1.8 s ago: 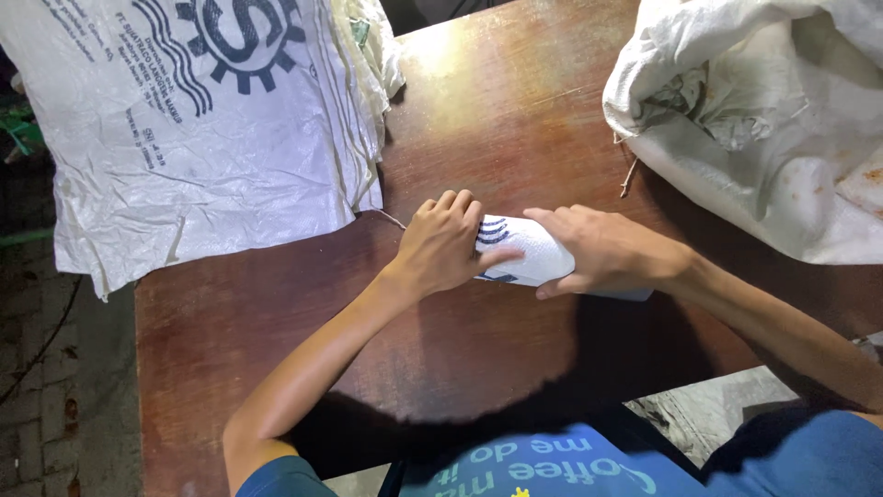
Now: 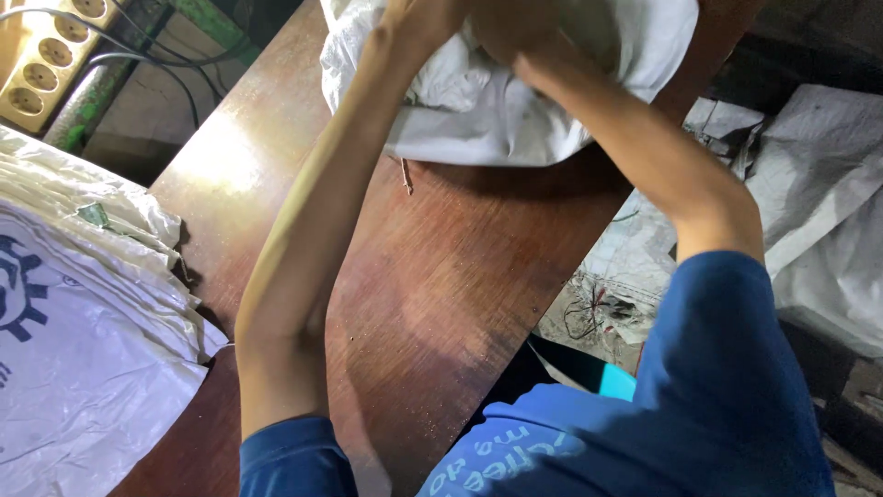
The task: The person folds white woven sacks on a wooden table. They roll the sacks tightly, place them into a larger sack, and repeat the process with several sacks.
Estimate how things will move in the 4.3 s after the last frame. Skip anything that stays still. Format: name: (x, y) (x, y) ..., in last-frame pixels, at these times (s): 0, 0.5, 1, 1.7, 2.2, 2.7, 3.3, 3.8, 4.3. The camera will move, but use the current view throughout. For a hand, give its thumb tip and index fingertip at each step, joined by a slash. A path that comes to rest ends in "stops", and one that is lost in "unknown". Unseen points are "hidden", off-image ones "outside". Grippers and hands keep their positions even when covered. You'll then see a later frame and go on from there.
rolled white woven sack: hidden (454, 54) (403, 57) (380, 68) (357, 78) hidden hidden hidden hidden
white woven sack with blue gear logo: (62, 359) (62, 359) (62, 359) (62, 359) (62, 359) (62, 359) outside (136, 399) (243, 337)
large open white sack: (510, 76) (468, 80) (429, 83) (454, 88) (413, 87) (376, 100) (268, 136) stops

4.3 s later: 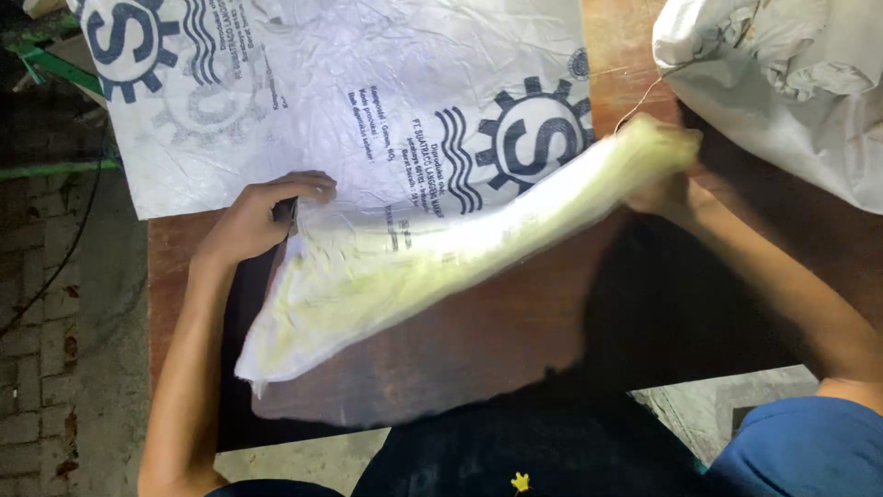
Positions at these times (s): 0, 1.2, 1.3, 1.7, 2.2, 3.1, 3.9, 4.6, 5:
white woven sack with blue gear logo: (428, 186) (394, 133) (400, 145) (502, 130) (512, 127) (514, 117) (505, 135) (502, 145) (509, 153)
left hand: (304, 230)/(328, 197) (306, 180)/(276, 134) (311, 172)/(287, 120) (436, 14)/outside (510, 211)/(505, 153) (474, 269)/(500, 219) (441, 217)/(466, 194) (481, 183)/(461, 190) (504, 213)/(479, 173)
right hand: (594, 151)/(589, 148) (588, 180)/(575, 138) (606, 212)/(576, 168) (614, 271)/(600, 239) (593, 244)/(592, 216) (540, 255)/(547, 223) (552, 230)/(559, 217) (538, 211)/(535, 185) (540, 208)/(538, 187)

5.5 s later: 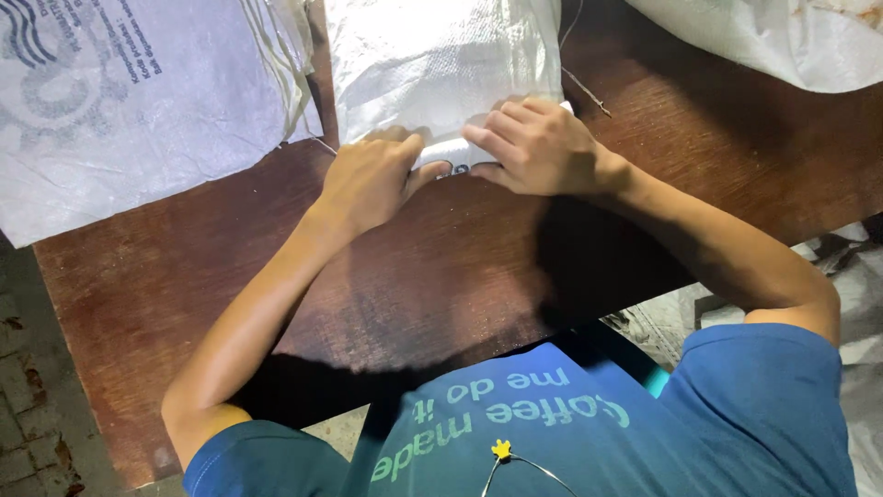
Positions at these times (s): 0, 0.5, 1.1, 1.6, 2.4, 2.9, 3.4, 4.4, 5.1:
white woven sack with blue gear logo: (448, 104) (456, 95) (452, 62) (463, 70) (467, 51) (464, 68) (459, 78) (466, 96) (461, 103)
left hand: (448, 170)/(414, 149) (462, 191)/(425, 149) (450, 174)/(439, 134) (478, 185)/(448, 139) (458, 182)/(441, 121) (466, 188)/(432, 114) (468, 199)/(429, 152) (452, 187)/(423, 124) (450, 199)/(416, 140)
right hand: (472, 168)/(470, 131) (476, 174)/(492, 151) (477, 179)/(496, 134) (482, 172)/(506, 146) (480, 168)/(494, 124) (485, 175)/(505, 143) (478, 186)/(505, 146) (474, 185)/(496, 142) (467, 187)/(483, 135)

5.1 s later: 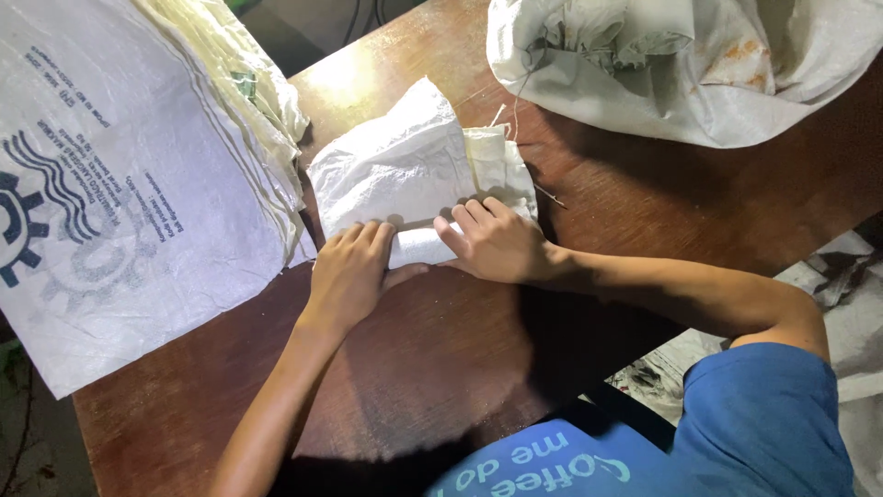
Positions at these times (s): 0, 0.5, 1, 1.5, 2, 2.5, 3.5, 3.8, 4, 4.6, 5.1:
white woven sack with blue gear logo: (421, 193) (427, 203) (425, 198) (422, 204) (426, 210) (427, 232) (453, 263) (448, 270) (447, 270) (436, 232) (455, 267)
left hand: (424, 275)/(388, 229) (422, 261)/(388, 219) (427, 268)/(388, 210) (429, 266)/(397, 213) (433, 270)/(402, 215) (438, 282)/(395, 224) (422, 310)/(423, 228) (415, 316)/(421, 233) (413, 315)/(418, 237) (404, 240)/(400, 225) (444, 322)/(414, 243)
right hand: (439, 262)/(444, 216) (446, 268)/(451, 219) (447, 250)/(452, 197) (446, 262)/(435, 205) (453, 258)/(449, 204) (448, 283)/(436, 222) (471, 305)/(440, 237) (470, 307)/(440, 234) (469, 302)/(442, 233) (459, 260)/(443, 220) (467, 299)/(442, 231)

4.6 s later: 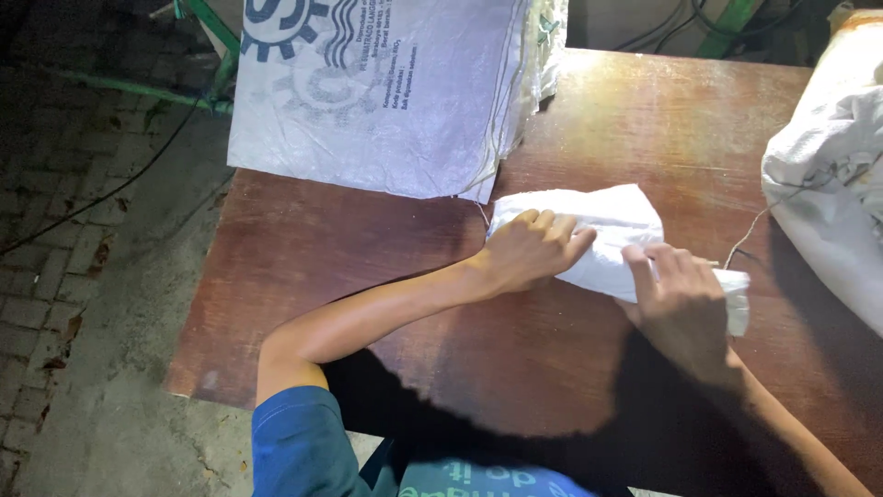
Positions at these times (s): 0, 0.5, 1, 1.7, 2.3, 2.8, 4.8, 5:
white woven sack with blue gear logo: (611, 253) (608, 293) (606, 290) (603, 298) (688, 328) outside outside outside
large open white sack: (835, 179) (835, 179) (835, 179) (835, 179) (835, 179) (835, 179) outside outside
left hand: (570, 240)/(582, 226) (572, 333)/(580, 249) (575, 331)/(563, 244) (547, 327)/(542, 272) (607, 284)/(651, 261) (842, 332)/outside outside outside
right hand: (615, 289)/(634, 247) (601, 327)/(609, 254) (596, 323)/(617, 260) (586, 327)/(613, 248) (719, 412)/(711, 302) outside outside outside

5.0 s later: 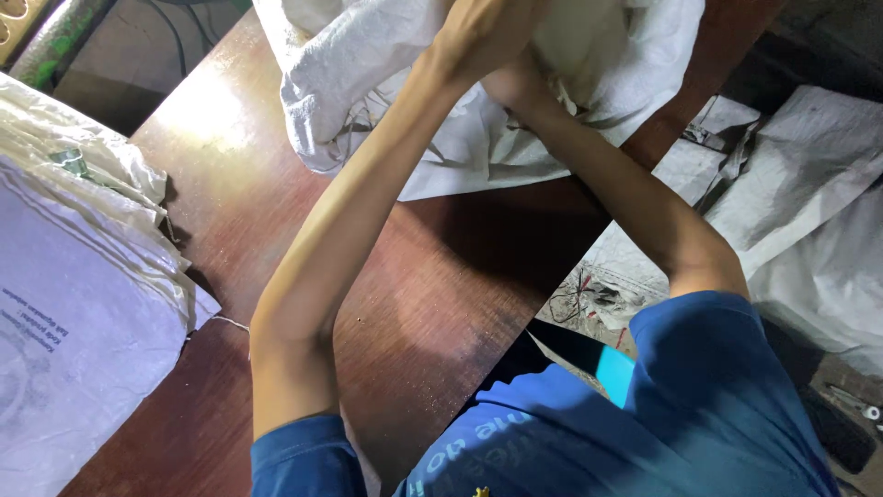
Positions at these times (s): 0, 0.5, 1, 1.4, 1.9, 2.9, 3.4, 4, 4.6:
white woven sack with blue gear logo: (504, 69) (461, 58) (455, 60) hidden hidden hidden hidden hidden hidden
white woven sack with blue gear logo: (69, 318) (69, 318) (69, 318) (69, 318) (69, 318) (18, 352) (100, 324) (166, 309) (251, 315)
large open white sack: (483, 90) (464, 82) stops
left hand: (526, 49)/(540, 1) (487, 125)/(491, 86) (447, 126)/(427, 80) (424, 121)/(404, 85) (109, 334)/(80, 326) outside outside outside outside/(99, 476)
right hand: (465, 30)/(473, 28) (471, 45)/outside (470, 49)/(483, 12) (475, 83)/(460, 64) (246, 266)/(215, 270) (123, 315)/(77, 339) (201, 312)/(174, 326) (269, 233)/(274, 234) (283, 206)/(283, 200)

